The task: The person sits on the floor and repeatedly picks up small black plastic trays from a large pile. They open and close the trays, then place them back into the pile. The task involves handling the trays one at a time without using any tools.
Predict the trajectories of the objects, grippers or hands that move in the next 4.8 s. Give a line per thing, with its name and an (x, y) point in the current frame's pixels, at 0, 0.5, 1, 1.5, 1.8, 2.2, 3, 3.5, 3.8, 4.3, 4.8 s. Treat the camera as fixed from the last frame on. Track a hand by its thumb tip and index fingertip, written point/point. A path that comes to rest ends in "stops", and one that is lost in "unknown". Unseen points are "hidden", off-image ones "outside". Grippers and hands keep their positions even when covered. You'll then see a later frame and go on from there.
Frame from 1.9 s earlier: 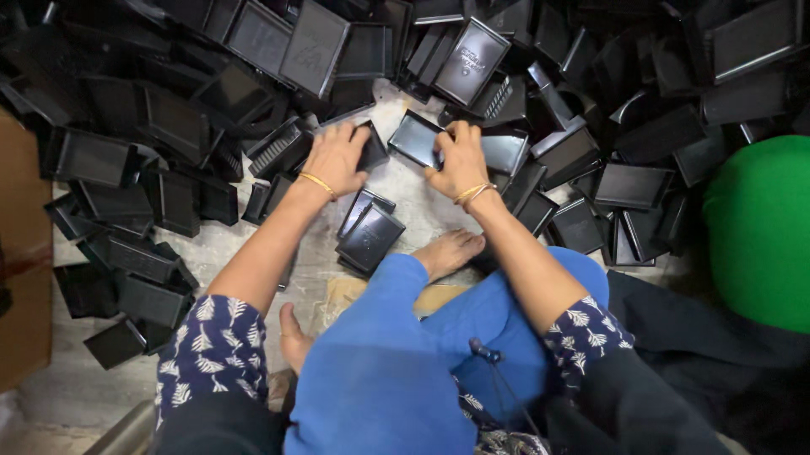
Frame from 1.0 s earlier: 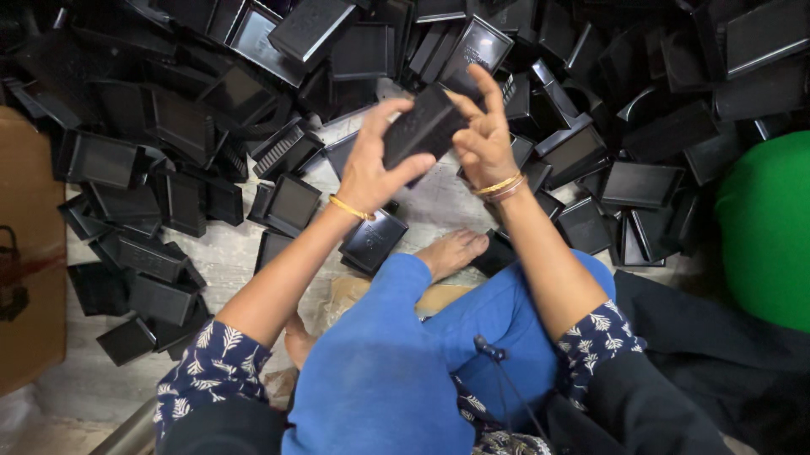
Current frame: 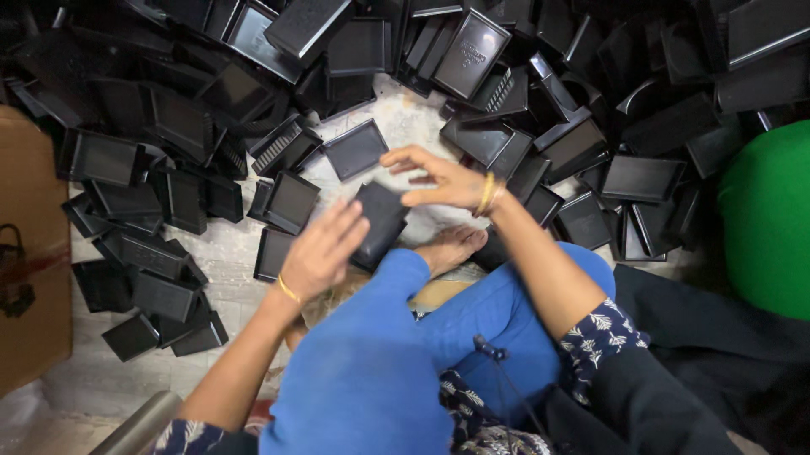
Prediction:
black plastic tray: (377, 220) (370, 234) (368, 225) (464, 154) hidden hidden hidden hidden hidden hidden hidden
black plastic tray lid: (377, 215) (370, 230) (368, 220) (467, 146) hidden hidden hidden hidden hidden hidden hidden
closed black plastic case: (371, 249) (370, 245) (370, 241) (472, 186) hidden hidden hidden hidden hidden hidden hidden
closed black plastic case: (363, 210) (363, 210) (410, 212) (460, 214) hidden hidden hidden hidden hidden hidden hidden
black plastic tray: hidden hidden hidden hidden hidden hidden (501, 140) (499, 113) (530, 109) (519, 116) (478, 128)
black ribbed plastic tray: (504, 91) (504, 91) (504, 91) (504, 91) (504, 91) (504, 91) (504, 91) (504, 91) (504, 91) (450, 67) (463, 120)
shallow black plastic tray: (356, 149) (356, 149) (356, 149) (356, 149) (356, 149) (356, 149) (404, 155) (423, 163) (423, 163) (423, 163) hidden
left hand: (352, 246)/(368, 217) (377, 263)/(331, 209) (386, 261)/(331, 202) (372, 235)/(310, 176) (396, 230)/(373, 191) (331, 211)/(299, 182) (354, 168)/(319, 146) (308, 114)/(298, 94) (410, 110)/(419, 90) (434, 98)/(430, 72) (471, 132)/(470, 98)
right hand: (406, 206)/(390, 167) (380, 248)/(378, 183) (395, 257)/(363, 188) (460, 240)/(471, 199) outside outside (472, 170)/(489, 109) (514, 119)/(532, 79) (575, 97)/(579, 70) (552, 93)/(550, 69) (478, 130)/(484, 87)

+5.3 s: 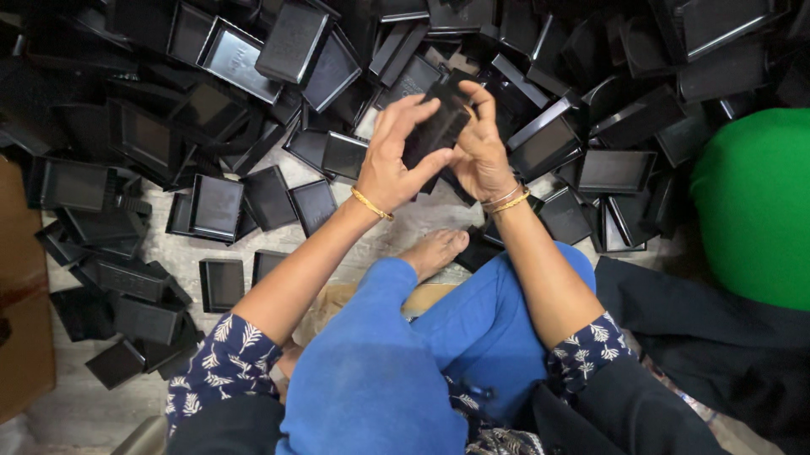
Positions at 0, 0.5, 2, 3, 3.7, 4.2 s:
black plastic tray: (439, 126) (443, 132) (387, 168) (377, 227) stops
black ribbed plastic tray: (433, 123) (439, 130) (387, 166) (373, 234) stops
black plastic tray lid: (270, 197) (270, 197) (270, 197) (270, 197) (256, 197) (263, 142)
left hand: (449, 158)/(434, 104) (451, 178)/(447, 132) (350, 200)/(352, 170) (327, 218)/(313, 169) (314, 210)/(295, 178) (288, 162)/(261, 133)
right hand: (464, 127)/(468, 82) (496, 109)/(503, 73) (416, 184)/(403, 139) (419, 173)/(421, 128) (415, 176)/(416, 130) (411, 177)/(410, 120)

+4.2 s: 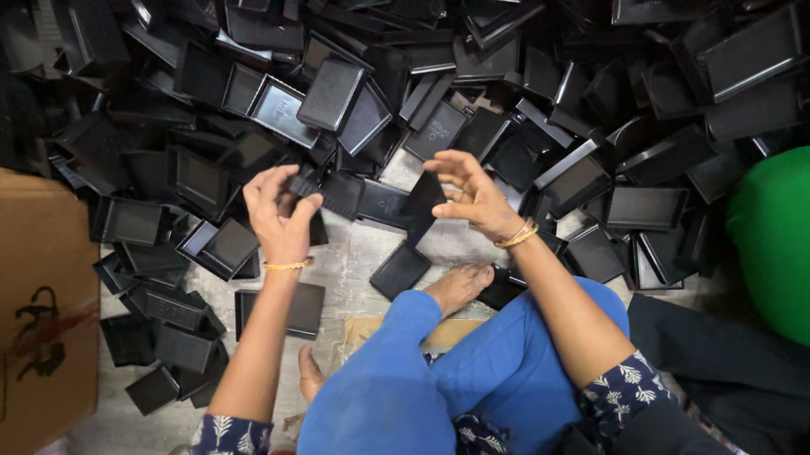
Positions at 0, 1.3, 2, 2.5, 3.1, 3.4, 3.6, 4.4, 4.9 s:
black plastic tray: (423, 206) (405, 261) (393, 281) stops
black plastic tray lid: (301, 190) (403, 258) (393, 281) stops
black plastic tray: (383, 203) (383, 203) (399, 189) hidden hidden hidden hidden hidden hidden
black plastic tray lid: hidden hidden (299, 201) (292, 192) (283, 200) (283, 174) (285, 127) (440, 168) (422, 182)
black plastic tray: hidden hidden hidden hidden hidden hidden hidden (479, 155) (432, 195)
left hand: (320, 201)/(297, 175) (378, 289)/(396, 257) (321, 221)/(289, 186) (305, 237)/(262, 198) (282, 217)/(254, 192) (286, 197)/(256, 190) (307, 146)/(263, 141) (451, 199)/(416, 179) (421, 224)/(406, 183)
right hand: (438, 216)/(437, 161) (426, 221)/(419, 186) (409, 218)/(418, 190) (425, 284)/(385, 267) (532, 154)/(534, 125) (513, 148)/(522, 120) (465, 173)/(466, 153) (450, 195)/(458, 151) (446, 222)/(451, 160)

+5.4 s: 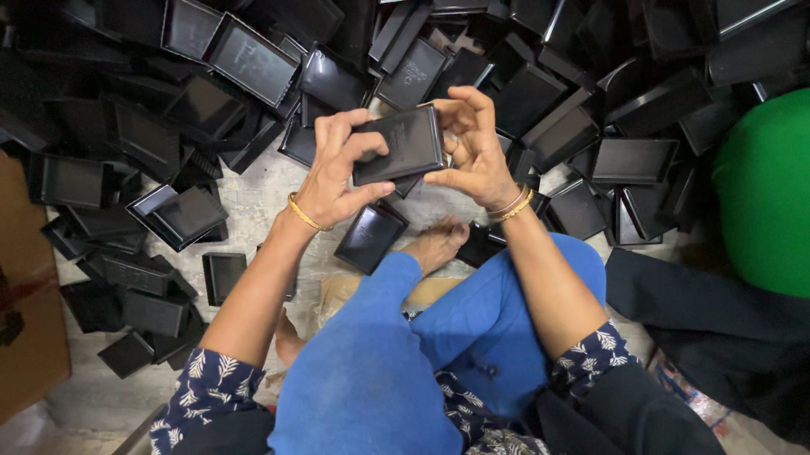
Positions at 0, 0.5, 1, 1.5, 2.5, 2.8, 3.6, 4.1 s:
black plastic tray lid: (396, 144) (388, 172) (364, 237) (362, 216) hidden hidden hidden hidden
black plastic tray: (400, 149) (390, 177) (365, 241) (362, 221) hidden hidden hidden hidden
black ribbed plastic tray: hidden hidden hidden hidden hidden hidden (583, 100) (602, 102)
left hand: (395, 191)/(385, 146) (371, 200)/(358, 166) (368, 258)/(353, 225) (361, 261)/(321, 195) (379, 230)/(367, 199) (474, 221)/(468, 211) (334, 156)/(283, 159) (284, 29)/(242, 9)
right hand: (427, 181)/(453, 91) (408, 188)/(403, 163) (374, 247)/(380, 200) (380, 260)/(364, 192) unknown

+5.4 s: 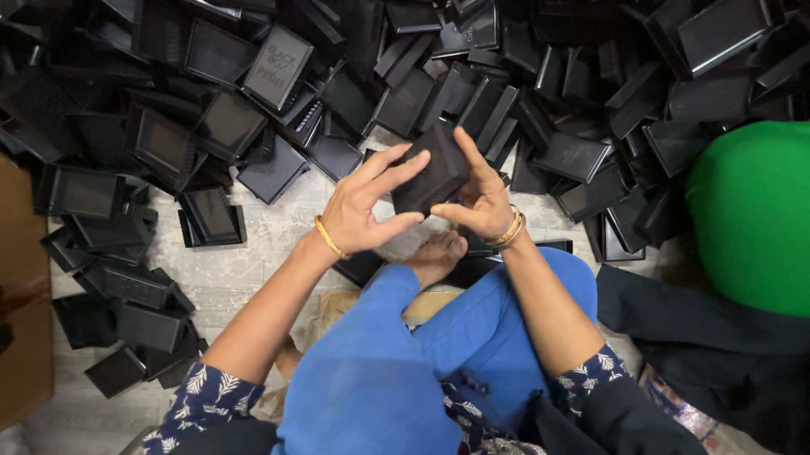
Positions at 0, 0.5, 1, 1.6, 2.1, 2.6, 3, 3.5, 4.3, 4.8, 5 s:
black ribbed plastic tray: (429, 171) (432, 167) (398, 175) (330, 209) (367, 202) stops
black plastic tray: hidden hidden hidden (405, 161) (449, 128) (450, 138) (439, 146) (418, 164) (408, 170) (414, 164) (404, 162)
black plastic tray lid: hidden hidden hidden hidden hidden (347, 100) (349, 107) (392, 165) (378, 159) (374, 119) (403, 157)
left hand: (419, 221)/(424, 156) (415, 209)/(404, 158) (373, 199)/(361, 159) (318, 229)/(329, 203) (361, 255)/(373, 227) (218, 132)/(198, 109) (348, 122)/(351, 102) (372, 188)/(373, 164) (419, 200)/(366, 107) (426, 197)/(373, 98) (425, 199)/(399, 128)
right hand: (437, 213)/(457, 130) (449, 169)/(447, 134) (418, 180)/(427, 151) (413, 188)/(421, 165) (473, 138)/(489, 108) (481, 133)/(490, 101) (468, 139)/(477, 108) (433, 182)/(433, 119) (442, 186)/(420, 137) (447, 177)/(437, 119) (439, 180)/(441, 111)

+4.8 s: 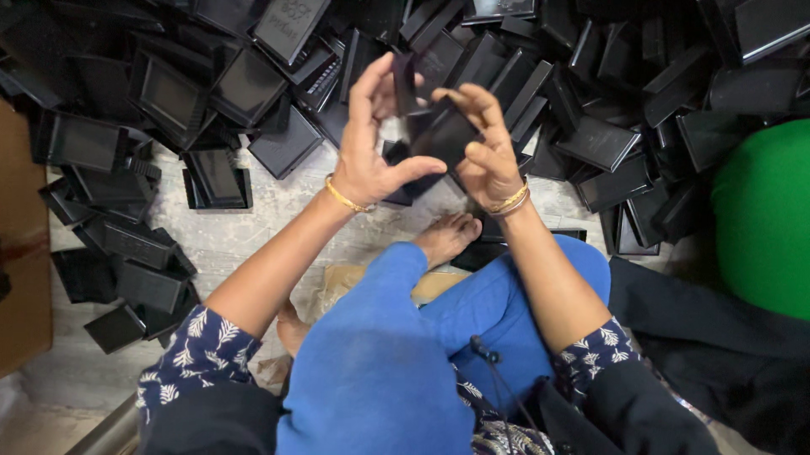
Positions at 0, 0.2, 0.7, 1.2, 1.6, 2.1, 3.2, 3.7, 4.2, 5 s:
black plastic tray: (443, 136) (435, 132) (438, 136) (412, 149) (405, 190) (396, 196) stops
black plastic tray lid: (405, 83) (429, 128) (434, 132) (410, 147) (404, 189) (396, 196) stops
black plastic tray: hidden hidden hidden hidden (475, 151) (469, 142) (456, 129) (453, 142) (451, 129) (423, 134)
black lid with embossed lettering: (291, 23) (291, 23) (291, 23) (291, 23) (291, 23) (291, 23) (403, 71) (426, 116) (445, 123) (424, 130)
left hand: (447, 174)/(400, 62) (444, 176)/(424, 98) (434, 182)/(430, 121) (376, 183)/(380, 151) (385, 203)/(387, 173) (359, 105)/(357, 66) (358, 74)/(364, 42) (441, 150)/(427, 92) (449, 167)/(450, 112) (388, 162)/(388, 132)
right hand: (470, 154)/(463, 91) (461, 157)/(467, 83) (471, 141)/(478, 82) (440, 159)/(443, 124) (466, 189)/(452, 136) (461, 162)/(468, 114) (476, 145)/(466, 79) (458, 150)/(457, 91) (486, 123)/(485, 66) (438, 148)/(450, 112)

